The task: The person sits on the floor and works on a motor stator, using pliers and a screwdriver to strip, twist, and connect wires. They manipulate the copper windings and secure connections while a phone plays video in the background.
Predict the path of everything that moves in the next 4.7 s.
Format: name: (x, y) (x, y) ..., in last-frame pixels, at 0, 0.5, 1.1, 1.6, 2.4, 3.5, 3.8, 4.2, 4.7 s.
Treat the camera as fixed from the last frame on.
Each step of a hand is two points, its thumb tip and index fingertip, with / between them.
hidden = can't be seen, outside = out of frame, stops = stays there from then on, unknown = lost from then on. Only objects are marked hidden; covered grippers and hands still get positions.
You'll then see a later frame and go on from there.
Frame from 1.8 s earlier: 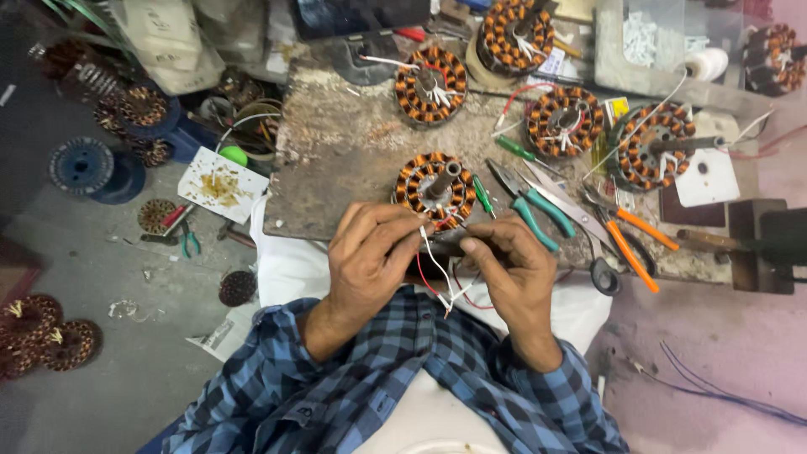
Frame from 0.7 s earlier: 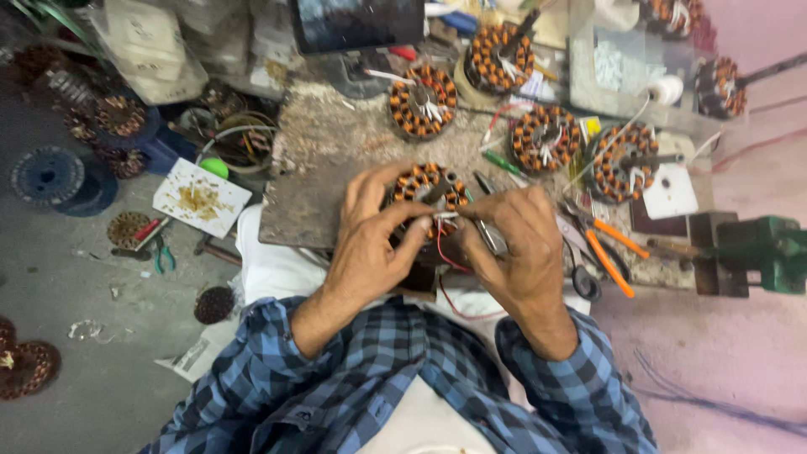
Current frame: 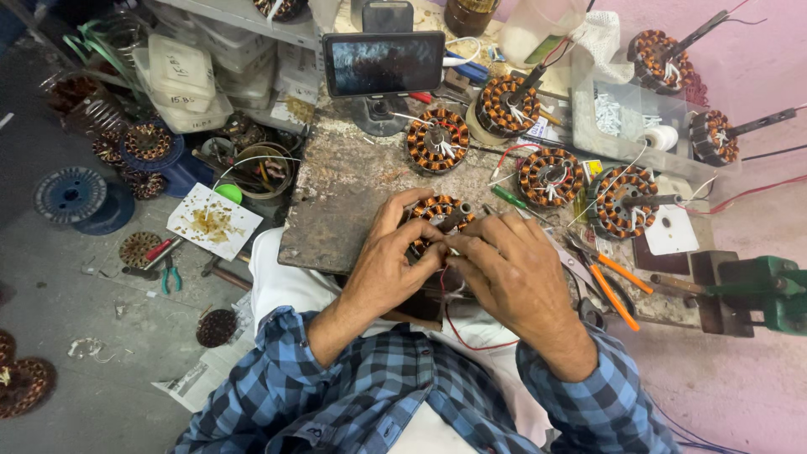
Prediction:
red, white and black lead wires: (445, 277) (452, 279) (452, 281) (457, 281) (457, 288) (461, 281) (464, 284) (463, 281) (466, 276)
right hand: (453, 264)/(451, 237) (465, 267)/(469, 242) (461, 259)/(452, 242) (468, 265)/(461, 239) (462, 259)/(459, 240) (472, 263)/(461, 240) (474, 258)/(458, 238) (465, 252)/(464, 228) (470, 248)/(466, 221)

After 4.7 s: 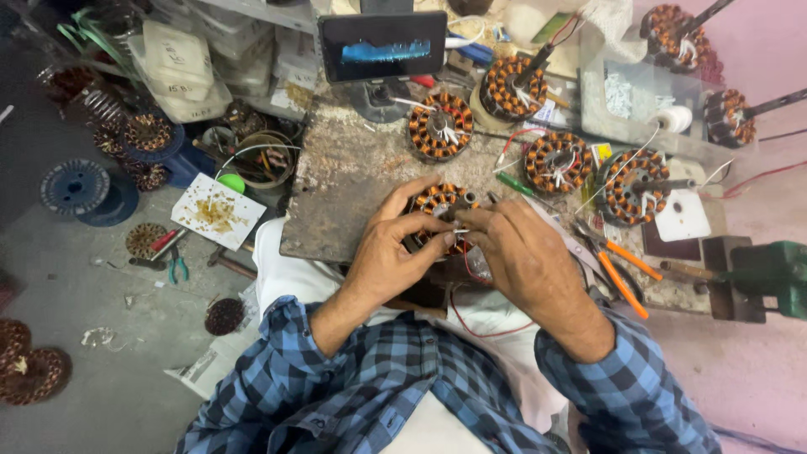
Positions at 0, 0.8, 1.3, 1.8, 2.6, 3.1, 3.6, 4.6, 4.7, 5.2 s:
red, white and black lead wires: (468, 267) (458, 291) (456, 287) (454, 287) (453, 290) (461, 292) (454, 293) (462, 292) stops
left hand: (449, 239)/(447, 227) (451, 306)/(454, 299) (444, 326)/(448, 303) (447, 335)/(448, 315) (445, 335)/(443, 323) (449, 338)/(443, 326) (458, 335)/(448, 326) (457, 332)/(446, 324) (458, 331)/(445, 326) (462, 332)/(452, 324)
right hand: (472, 239)/(467, 212) (480, 302)/(483, 263) (470, 327)/(468, 291) (465, 333)/(468, 293) (461, 329)/(450, 325) (474, 299)/(473, 286) (461, 282)/(466, 270) (478, 269)/(484, 253) (475, 269)/(480, 250) (474, 246)/(481, 224)

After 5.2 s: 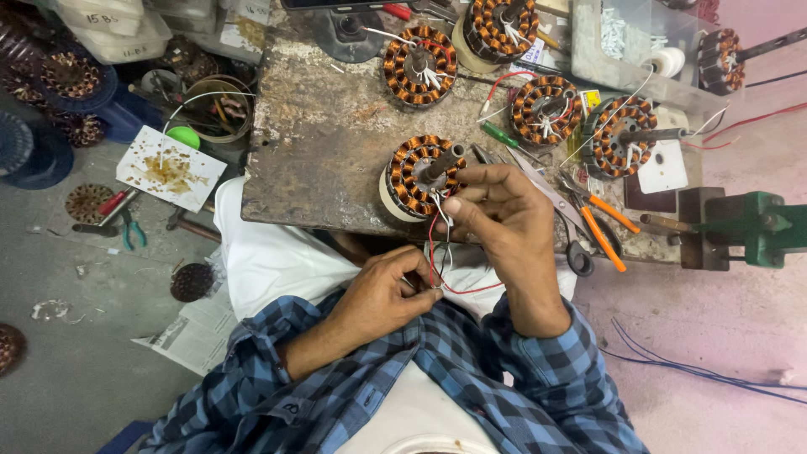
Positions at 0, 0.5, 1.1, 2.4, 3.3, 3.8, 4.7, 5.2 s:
red, white and black lead wires: (443, 250) (437, 242) (448, 237) (454, 237) (455, 233) (453, 234) (454, 233) (462, 240)
left hand: (441, 293)/(430, 284) (457, 256)/(444, 219) (430, 206)/(428, 184) (434, 212)/(433, 198) (434, 215)/(433, 201) (434, 216)/(432, 203) (434, 220)/(433, 206) (439, 221)/(434, 198)
right hand: (453, 202)/(461, 178) (457, 226)/(455, 199) (463, 211)/(463, 192) (468, 207)/(455, 195) (468, 216)/(459, 198) (469, 218)/(465, 205) (465, 217)/(466, 208) (475, 224)/(475, 179)

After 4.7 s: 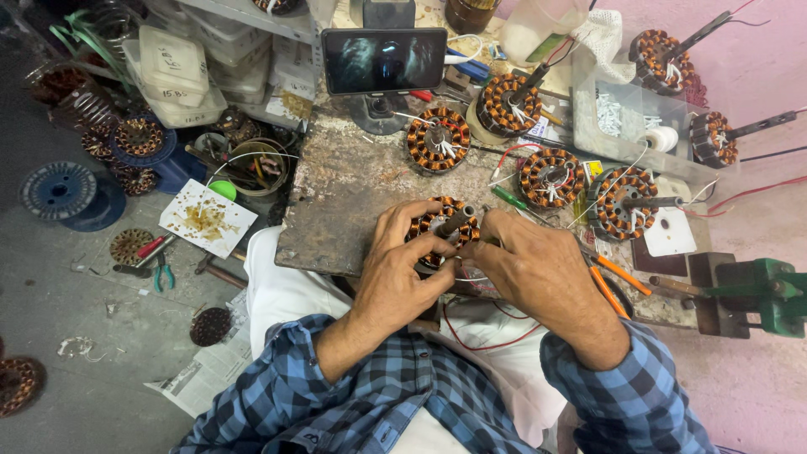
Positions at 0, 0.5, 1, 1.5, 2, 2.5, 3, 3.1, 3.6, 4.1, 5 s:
red, white and black lead wires: (467, 280) (473, 286) (485, 302) (458, 299) (457, 306) (455, 311) (461, 305) (461, 302) (476, 282) stops
left hand: (448, 268)/(447, 255) (453, 268)/(449, 247) (460, 328)/(459, 304) (485, 335)/(482, 322) (453, 295)/(458, 291) (458, 292)/(442, 289) (467, 311)/(452, 298) (465, 310)/(451, 296) (461, 247)/(452, 236) stops
right hand: (476, 265)/(477, 257) (486, 272)/(485, 232) (526, 311)/(535, 265) (499, 331)/(519, 276) (492, 360)/(516, 305) (487, 293)/(474, 292) (472, 258)/(471, 253) (471, 254)/(471, 247) (473, 248)/(472, 238) (468, 253)/(465, 235) (470, 252)/(474, 239)

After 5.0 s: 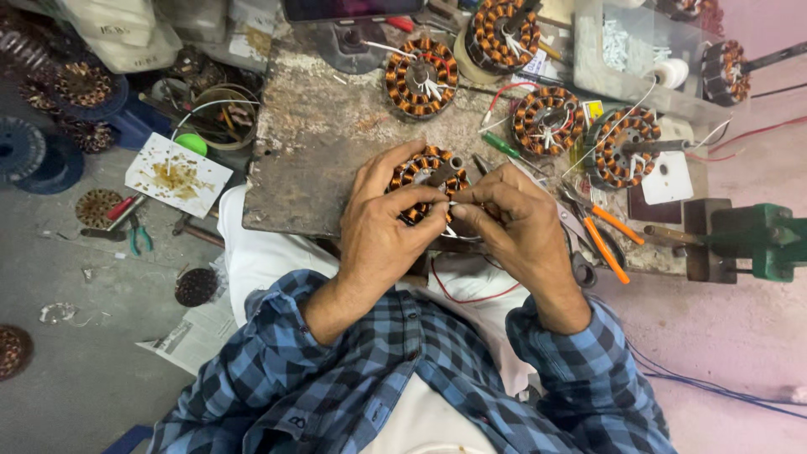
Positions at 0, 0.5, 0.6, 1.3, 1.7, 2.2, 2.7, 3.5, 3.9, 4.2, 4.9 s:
left hand: (442, 210)/(438, 195) (444, 209)/(442, 196) (444, 210)/(442, 197) (429, 203)/(433, 192) (371, 228)/(365, 207) (383, 357)/(398, 353) (354, 340)/(371, 343) (375, 335)/(379, 330) (521, 366)/(525, 282) (503, 375)/(512, 360) (429, 332)/(425, 322)
right hand: (457, 212)/(461, 197) (462, 215)/(464, 191) (462, 214)/(469, 197) (457, 217)/(449, 193) (606, 216)/(613, 197) (508, 363)/(479, 346) (497, 356)/(480, 349) (609, 193)/(621, 184) (558, 363)/(579, 348) (564, 373)/(569, 358) (524, 369)/(530, 334)

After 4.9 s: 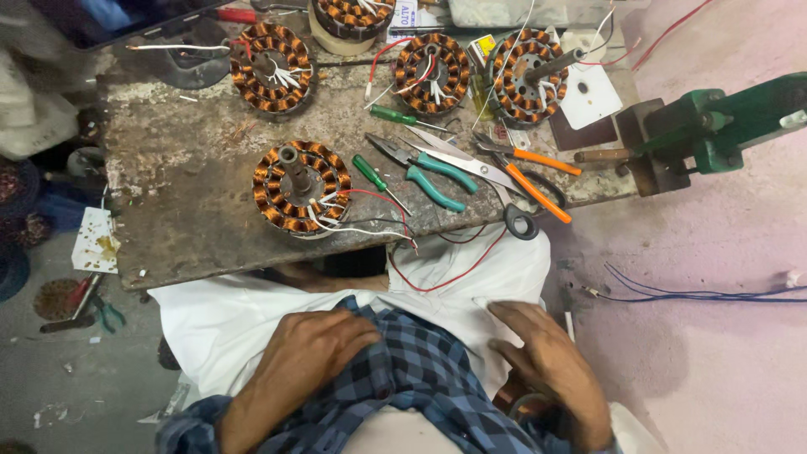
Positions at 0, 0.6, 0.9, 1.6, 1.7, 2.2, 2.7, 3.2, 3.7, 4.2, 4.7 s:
left hand: (373, 342)/(369, 332) (351, 343)/(344, 334) (315, 332)/(312, 329) (334, 363)/(324, 365) (330, 357)/(322, 364) (339, 372)/(337, 365) (324, 348)/(322, 355) (295, 330)/(298, 335) (300, 340)/(304, 345) stops
right hand: (495, 345)/(493, 308) (411, 324)/(407, 312) (428, 309)/(428, 300) (384, 353)/(358, 341) (387, 341)/(368, 330) (380, 350)/(354, 342) (400, 326)/(369, 319) (403, 156)/(395, 151) (362, 129)/(350, 136) (342, 140)/(319, 131) (336, 153)/(309, 149)

